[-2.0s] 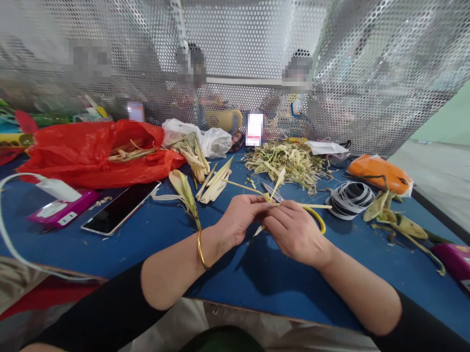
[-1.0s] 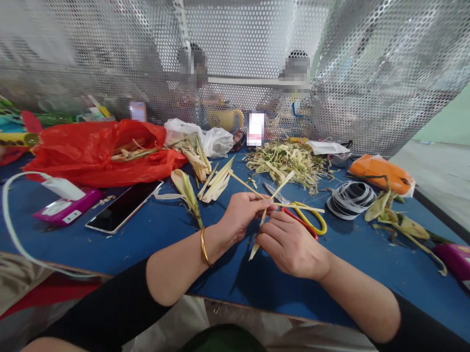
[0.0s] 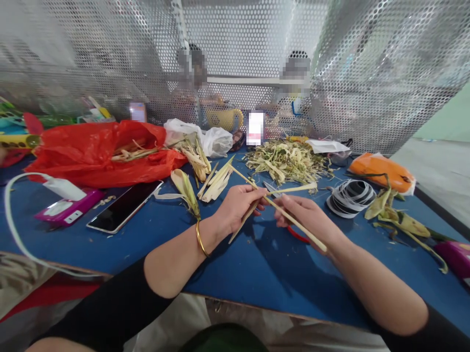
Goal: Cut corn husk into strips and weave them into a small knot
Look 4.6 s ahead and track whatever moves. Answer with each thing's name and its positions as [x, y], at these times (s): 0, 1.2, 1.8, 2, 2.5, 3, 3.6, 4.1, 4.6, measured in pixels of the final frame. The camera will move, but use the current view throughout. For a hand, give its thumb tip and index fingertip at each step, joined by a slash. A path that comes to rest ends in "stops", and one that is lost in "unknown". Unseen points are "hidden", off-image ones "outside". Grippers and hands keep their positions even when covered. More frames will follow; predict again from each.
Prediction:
woven corn husk strips: [265, 198] [279, 225] [275, 213] [275, 214] [267, 198] [269, 200] [266, 195] [270, 197] [282, 198]
left hand: [269, 190]/[268, 197] [288, 226]/[284, 234] [283, 205]/[279, 217] [283, 210]/[278, 219] [269, 191]/[275, 201] [278, 205]/[274, 200] [271, 197]/[270, 194] [275, 197]/[274, 198] [255, 177]/[247, 167]
right hand: [277, 197]/[274, 209] [275, 201]/[282, 210] [289, 191]/[286, 194] [286, 193]/[285, 199] [289, 200]/[286, 204] [268, 222]/[268, 230] [279, 201]/[277, 193] [278, 202]/[274, 205] [295, 194]/[285, 197]

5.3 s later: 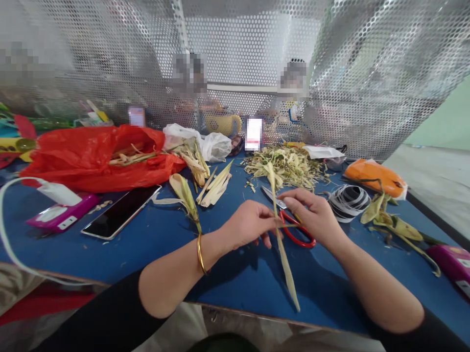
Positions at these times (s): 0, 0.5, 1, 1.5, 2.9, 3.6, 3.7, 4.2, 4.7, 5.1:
woven corn husk strips: [278, 225] [270, 208] [265, 201] [266, 201] [276, 207] [266, 201] [267, 202] [269, 202] [273, 204] [274, 206]
left hand: [287, 222]/[282, 233] [272, 203]/[276, 214] [273, 202]/[275, 200] [278, 210]/[278, 207] [280, 217]/[283, 215] [270, 205]/[267, 201] [270, 206]/[264, 200] [274, 210]/[265, 204] [277, 214]/[270, 208] [276, 215]/[271, 209]
right hand: [283, 200]/[279, 204] [288, 205]/[287, 208] [275, 214]/[272, 215] [269, 216]/[264, 219] [281, 205]/[286, 214] [289, 211]/[279, 211] [290, 215]/[279, 218] [285, 203]/[281, 204] [279, 207]/[282, 208] [286, 200]/[288, 207]

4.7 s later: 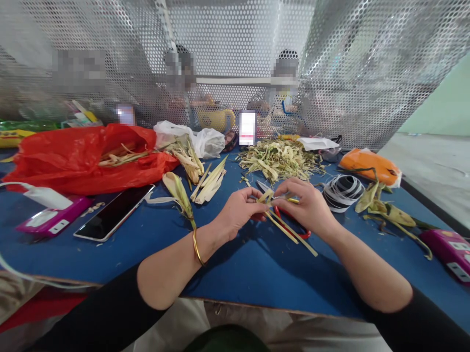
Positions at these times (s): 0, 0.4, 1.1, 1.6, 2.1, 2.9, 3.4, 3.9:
woven corn husk strips: [267, 198] [268, 199] [259, 193] [255, 191] [259, 192] [265, 195] stops
left hand: [271, 207]/[264, 202] [271, 208]/[265, 203] [262, 198]/[256, 195] [256, 195]/[255, 193] [257, 195]/[257, 194] [271, 200]/[262, 197] [267, 200]/[262, 199] [267, 201]/[262, 199]
right hand: [273, 200]/[276, 201] [280, 193]/[282, 200] [291, 189]/[284, 186] [279, 204]/[264, 209] [271, 211]/[265, 210] [282, 189]/[281, 205] [278, 211]/[283, 219] [278, 209]/[282, 217]

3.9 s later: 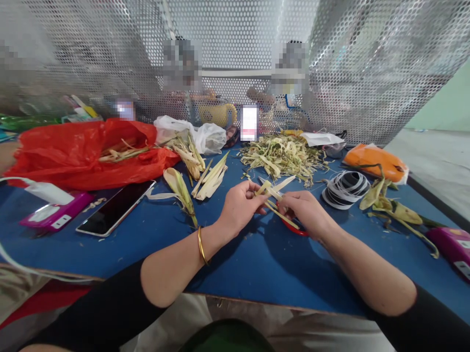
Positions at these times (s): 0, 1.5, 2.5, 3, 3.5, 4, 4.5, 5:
woven corn husk strips: [268, 192] [269, 195] [270, 197] [274, 204] [282, 220] [281, 214] [267, 196] [264, 192]
left hand: [269, 197]/[264, 195] [273, 202]/[273, 197] [271, 207]/[272, 189] [274, 211]/[278, 202] [286, 228]/[284, 232] [289, 222]/[281, 230] [280, 203]/[275, 209] [277, 197]/[269, 204]
right hand: [281, 206]/[284, 214] [279, 199]/[278, 200] [272, 197]/[273, 202] [272, 197]/[272, 194] [277, 193]/[286, 204] [289, 176]/[295, 188] [279, 192]/[282, 200] [266, 218]/[262, 217]

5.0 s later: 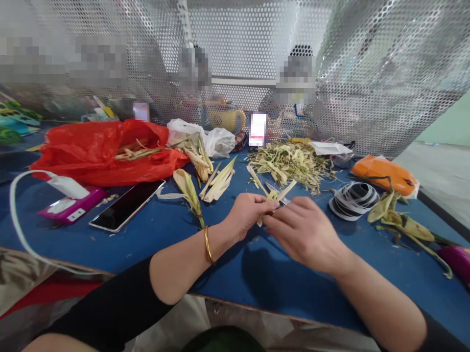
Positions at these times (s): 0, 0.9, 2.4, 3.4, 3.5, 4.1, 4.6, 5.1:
woven corn husk strips: [271, 198] [271, 200] [277, 214] [285, 219] [279, 211] [276, 202] [276, 200] [279, 206]
left hand: [284, 203]/[276, 211] [280, 201]/[277, 205] [284, 214]/[279, 222] [295, 223]/[290, 235] [286, 205]/[284, 218] [283, 201]/[276, 209] [278, 192]/[273, 209] [287, 202]/[279, 216]
right hand: [273, 225]/[268, 223] [265, 244]/[261, 247] [287, 192]/[289, 198] [288, 194]/[283, 198] [296, 191]/[290, 186] [290, 194]/[285, 201] [293, 187]/[292, 203] [287, 192]/[288, 208]

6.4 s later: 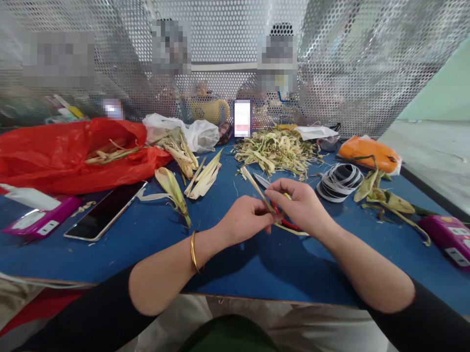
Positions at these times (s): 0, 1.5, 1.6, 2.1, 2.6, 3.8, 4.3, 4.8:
woven corn husk strips: [270, 208] [255, 185] [255, 183] [254, 185] [256, 185] [251, 186] [265, 203] [254, 186]
left hand: [277, 216]/[271, 231] [266, 191]/[263, 187] [262, 189]/[262, 187] [263, 185]/[258, 189] [264, 185]/[259, 190] [256, 174]/[258, 194] [270, 201]/[266, 208] [259, 183]/[261, 190]
right hand: [265, 195]/[267, 200] [259, 211]/[253, 210] [266, 197]/[261, 187] [268, 196]/[279, 215] [267, 199]/[269, 208] [292, 158]/[289, 177] [261, 184]/[268, 196] [268, 180]/[270, 190]

